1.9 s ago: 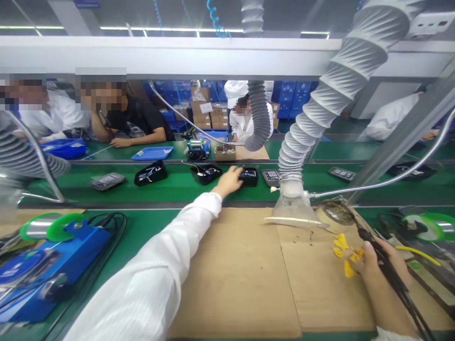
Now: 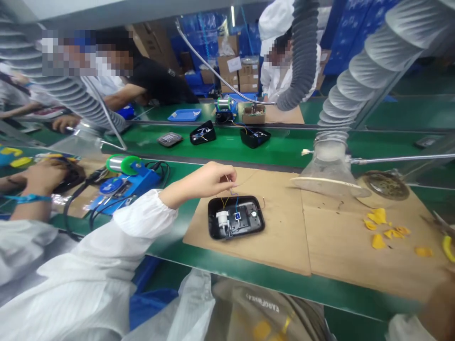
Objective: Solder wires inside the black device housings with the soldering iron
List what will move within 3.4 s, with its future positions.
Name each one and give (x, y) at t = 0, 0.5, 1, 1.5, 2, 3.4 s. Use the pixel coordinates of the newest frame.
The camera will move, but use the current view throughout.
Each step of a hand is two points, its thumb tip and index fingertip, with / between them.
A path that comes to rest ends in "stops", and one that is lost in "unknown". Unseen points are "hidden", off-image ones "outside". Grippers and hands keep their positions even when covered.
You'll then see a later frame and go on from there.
black soldering iron: (340, 228) (275, 225) (271, 225) (274, 232) (284, 223) (244, 206)
black device housing with wires: (236, 217) (219, 220) (211, 222) (217, 225) (225, 228) (226, 232)
left hand: (237, 184)/(232, 186) (233, 233)/(238, 231) (222, 204)/(215, 215) (238, 189)/(237, 197) (225, 209)/(224, 217) (222, 211)/(224, 215)

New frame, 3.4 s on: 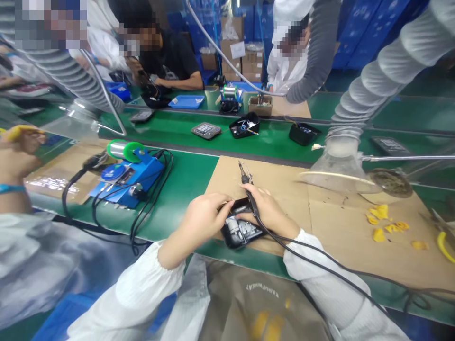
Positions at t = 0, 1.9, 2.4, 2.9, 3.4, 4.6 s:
black soldering iron: (252, 199) (319, 214) (296, 211) (293, 213) (293, 212) (296, 209)
black device housing with wires: (243, 224) (254, 221) (252, 218) stops
left hand: (233, 203)/(233, 207) (243, 202)/(243, 210) stops
right hand: (238, 216)/(240, 188) (303, 220)/(303, 207) (284, 219)/(281, 207) (282, 219)/(282, 211) (280, 218)/(281, 213) (290, 217)/(285, 202)

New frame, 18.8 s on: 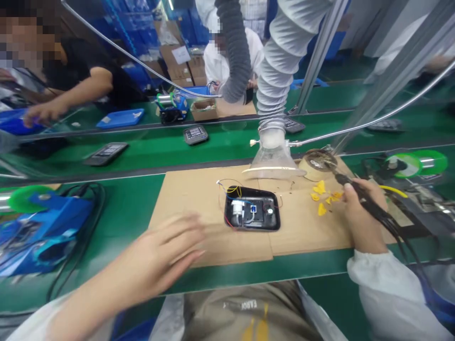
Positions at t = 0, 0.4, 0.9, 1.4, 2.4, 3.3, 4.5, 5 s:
black soldering iron: (364, 199) (362, 205) (370, 208) (352, 206) (314, 201) (312, 201) (325, 202) (342, 203)
left hand: (198, 252)/(212, 243) (240, 219)/(244, 217) (249, 197)/(244, 202) (254, 195)/(250, 201) (253, 197)/(253, 202) stops
right hand: (342, 187)/(347, 181) (345, 192)/(351, 185) (353, 198)/(360, 192) unknown

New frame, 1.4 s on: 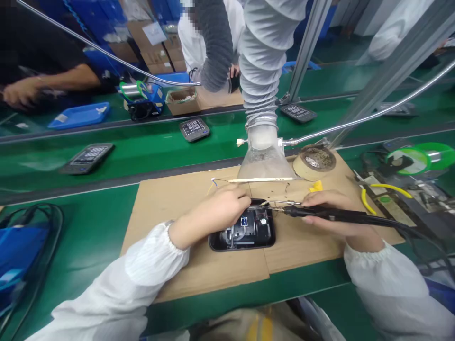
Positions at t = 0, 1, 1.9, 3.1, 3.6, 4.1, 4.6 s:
black soldering iron: (358, 212) (316, 212) (314, 212) (328, 211) (347, 209) (356, 207) (374, 200)

